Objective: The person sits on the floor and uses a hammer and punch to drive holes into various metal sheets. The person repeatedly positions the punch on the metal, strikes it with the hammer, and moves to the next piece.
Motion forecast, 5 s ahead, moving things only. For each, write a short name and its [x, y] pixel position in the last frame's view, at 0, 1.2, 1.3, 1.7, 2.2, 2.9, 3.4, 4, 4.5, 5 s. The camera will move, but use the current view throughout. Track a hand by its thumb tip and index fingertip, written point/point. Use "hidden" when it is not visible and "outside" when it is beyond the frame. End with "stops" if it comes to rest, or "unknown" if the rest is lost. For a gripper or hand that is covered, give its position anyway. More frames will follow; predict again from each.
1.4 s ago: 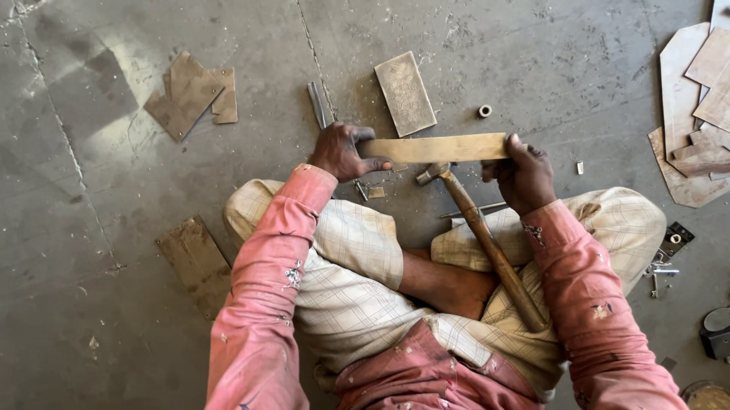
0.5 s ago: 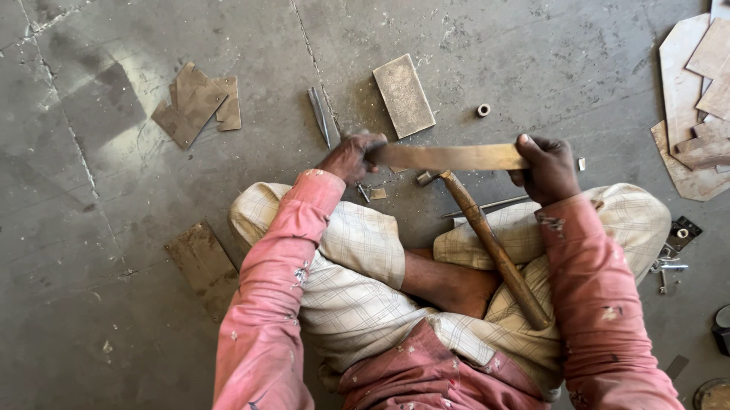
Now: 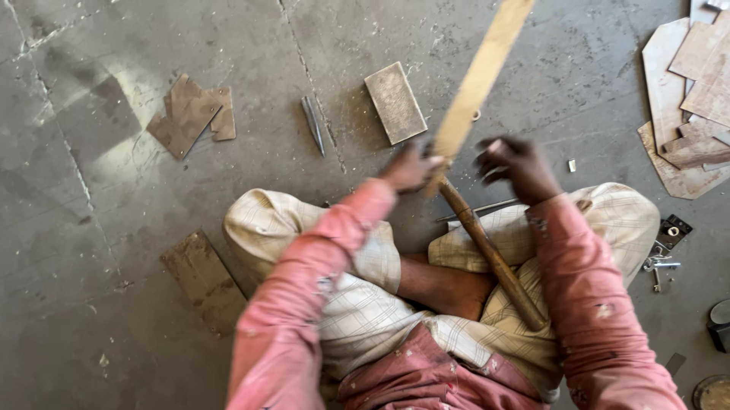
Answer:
long narrow metal strip: [479, 80] [529, 24] [531, 23] [535, 6] outside outside outside outside outside [510, 3]
wooden-handled ball-peen hammer: [485, 245] [485, 245] [485, 245] [485, 245] [472, 239] [588, 137] [557, 184] [508, 271] stops
long thin steel punch: [485, 207] [446, 122] [425, 79] [474, 71] [480, 72] [485, 98] [472, 102] [422, 44] [432, 60] [444, 51]
left hand: [446, 157]/[448, 147] [447, 121]/[445, 122] [444, 96]/[428, 87] [478, 96]/[479, 82] [479, 98]/[482, 88] [475, 110]/[488, 101] [473, 105]/[479, 99] [422, 66]/[420, 62] [438, 77]/[431, 69] [430, 79]/[422, 70]
right hand: [495, 141]/[488, 142] [478, 91]/[483, 92] [480, 91]/[484, 92] [481, 94]/[487, 93] [458, 248]/[461, 226] [596, 230]/[604, 230] [558, 251]/[570, 232] [520, 170]/[532, 160] [555, 89]/[564, 77] [544, 100]/[556, 85]

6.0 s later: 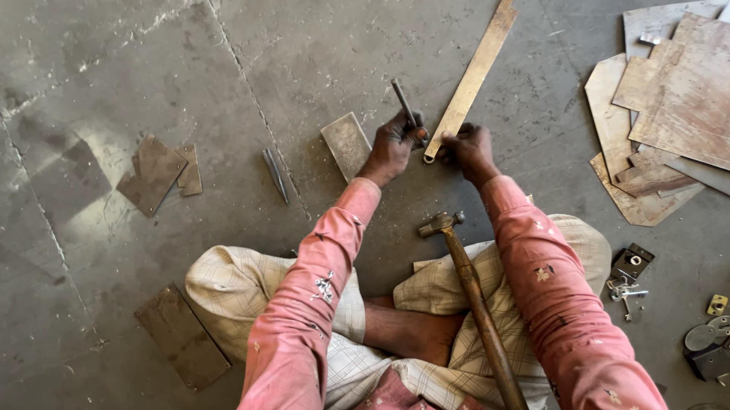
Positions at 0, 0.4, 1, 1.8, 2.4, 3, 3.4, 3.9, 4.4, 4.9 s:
long narrow metal strip: [471, 80] [467, 73] [462, 80] [462, 80] [462, 80] [484, 75] [312, 171] [292, 178] [286, 176] [283, 175]
wooden-handled ball-peen hammer: [477, 307] [477, 307] [477, 307] [497, 270] [510, 243] [494, 282] [495, 257] [444, 181] [434, 177] [429, 172]
long thin steel punch: [407, 110] [421, 116] [426, 120] [434, 144] [408, 105] [411, 114] stops
left hand: [429, 127]/[429, 118] [436, 135]/[433, 124] [438, 135]/[436, 127] [447, 148]/[448, 138] [427, 114]/[430, 112] [463, 106]/[456, 102] [302, 172]/[285, 175] [290, 183]/[260, 189] [287, 179]/[255, 187] [287, 176]/[250, 179]
right hand: [446, 129]/[449, 131] [444, 134]/[448, 134] [459, 204]/[476, 189] [540, 245]/[550, 244] [511, 282]/[514, 264] [484, 296]/[482, 286] [486, 275]/[488, 269] [442, 191]/[456, 180] [440, 186]/[451, 179] [432, 187]/[445, 177]

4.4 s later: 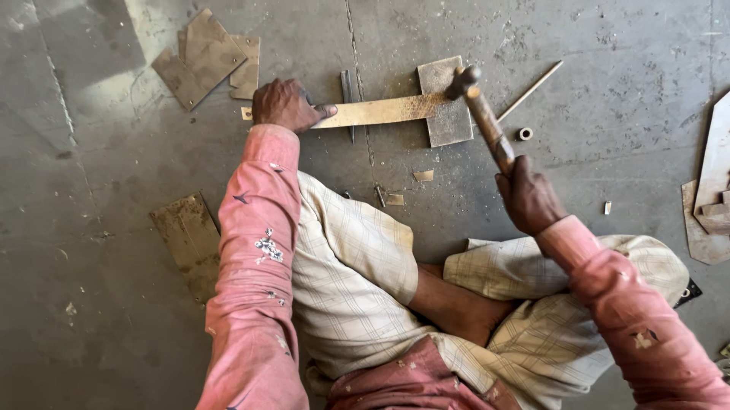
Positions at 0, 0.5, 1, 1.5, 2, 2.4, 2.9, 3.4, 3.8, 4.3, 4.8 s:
long narrow metal strip: [351, 114] [348, 111] [335, 56] [340, 66] [344, 71] [339, 63] [431, 89] [429, 88] [439, 89] [516, 146] [515, 168]
wooden-handled ball-peen hammer: [509, 165] [506, 157] [535, 139] [513, 142] [514, 134] [506, 145] [515, 206] [502, 141] [510, 225] [491, 267] [491, 267]
left hand: [335, 114]/[296, 113] [335, 112]/[292, 101] [388, 69]/[386, 67] [400, 77]/[392, 77] [400, 80]/[392, 81] [402, 77]/[390, 76] [419, 131]/[418, 132] [421, 130]/[418, 126] [423, 132]/[426, 127] [432, 158]/[443, 145] [469, 189]/[455, 162]
right hand: [504, 175]/[518, 170] [496, 173]/[513, 167] [521, 166]/[528, 170] [506, 162]/[521, 153] [507, 156]/[525, 148] [503, 161]/[522, 155] [510, 223]/[519, 226] [493, 157]/[510, 151] [506, 217]/[501, 224] [601, 134]/[568, 135] [600, 142]/[580, 148]

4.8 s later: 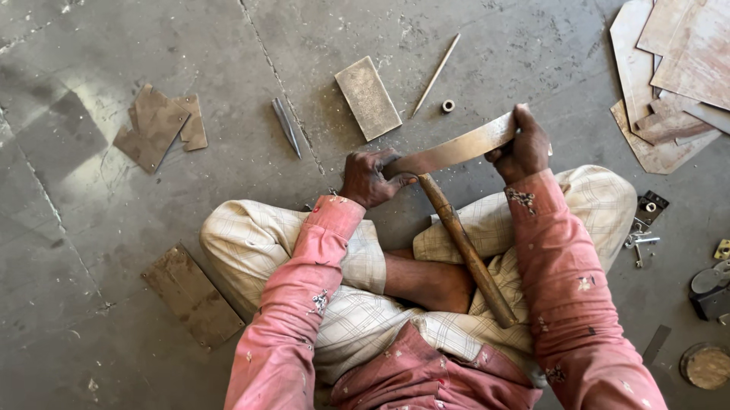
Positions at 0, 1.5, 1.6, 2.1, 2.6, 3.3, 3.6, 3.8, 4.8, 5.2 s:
long narrow metal strip: [454, 150] [148, 120] stops
wooden-handled ball-peen hammer: [462, 241] [462, 241] [462, 241] [462, 241] [462, 241] [462, 241] [462, 249] [457, 228] [427, 121] [407, 131]
large notched rusty metal sheet: [696, 48] [696, 48] [696, 48] [696, 48] outside [380, 67] [285, 87] [282, 90] [286, 96] [287, 99]
left hand: [418, 181]/[399, 160] [290, 149]/[275, 124] [299, 152]/[286, 135] [295, 155]/[285, 145] [293, 146]/[286, 138] [370, 123]/[365, 104] [303, 132]/[295, 127] [305, 132]/[303, 130] [255, 131]/[256, 125] [247, 129]/[251, 125]
right hand: [524, 105]/[509, 115] [528, 115]/[521, 121] [569, 104]/[564, 112] [641, 116]/[677, 129] outside [412, 147]/[407, 140] [447, 237]/[451, 204] [440, 217]/[438, 175] [436, 134]/[437, 102] [413, 138]/[406, 109]

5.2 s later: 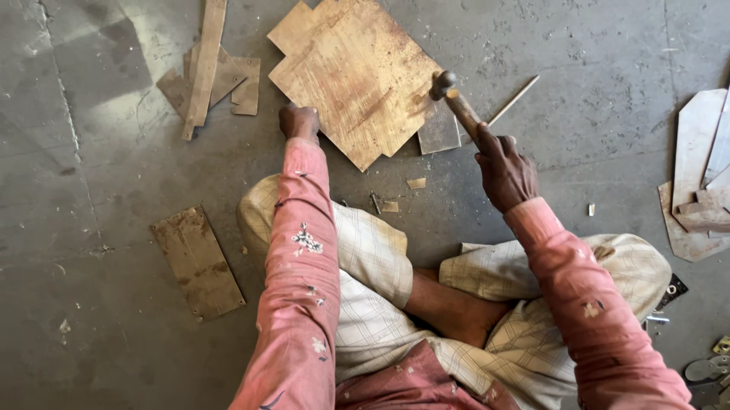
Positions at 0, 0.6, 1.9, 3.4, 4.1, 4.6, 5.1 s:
wooden-handled ball-peen hammer: [487, 146] [521, 147] [504, 142] [539, 142] [493, 140] [508, 133] [520, 146]
large notched rusty metal sheet: [356, 80] [377, 122] [384, 124] [419, 69] [389, 65] [372, 63] [403, 54]
left hand: [300, 98]/[304, 94] [347, 73]/[320, 79] [366, 73]/[328, 68] [389, 89]/[348, 67] [357, 74]/[313, 64] [345, 75]/[300, 64] [377, 68]/[337, 66]
right hand: [478, 154]/[483, 123] [510, 160]/[526, 126] [494, 149]/[495, 120] [528, 154]/[548, 123] [488, 157]/[488, 127] [504, 149]/[506, 119] [515, 159]/[514, 130]

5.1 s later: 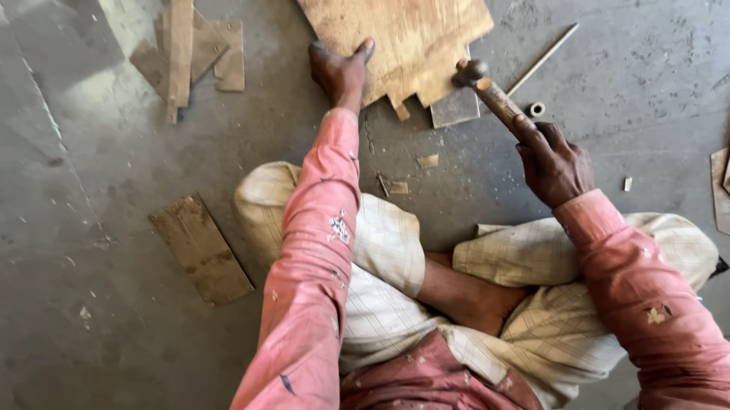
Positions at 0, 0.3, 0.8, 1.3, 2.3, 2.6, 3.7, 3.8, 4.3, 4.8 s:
wooden-handled ball-peen hammer: [525, 131] [511, 131] [496, 129] [489, 125] [523, 207] [517, 261] [518, 276] stops
large notched rusty metal sheet: [397, 28] [416, 23] [420, 32] [427, 31] [398, 1] [218, 21] hidden hidden hidden hidden
left hand: [369, 45]/[327, 44] [387, 38]/[343, 39] [391, 34]/[346, 34] [392, 39]/[347, 40] [334, 30]/[334, 39] [176, 70]/[186, 69] [341, 100]/[337, 101] [332, 100]/[329, 102] [335, 100]/[330, 104] [483, 155]/[492, 142]
right hand: [519, 144]/[518, 113] [507, 150]/[513, 120] [494, 150]/[494, 119] [490, 151]/[487, 122] [525, 213]/[531, 178] [518, 256]/[521, 227] outside outside outside outside

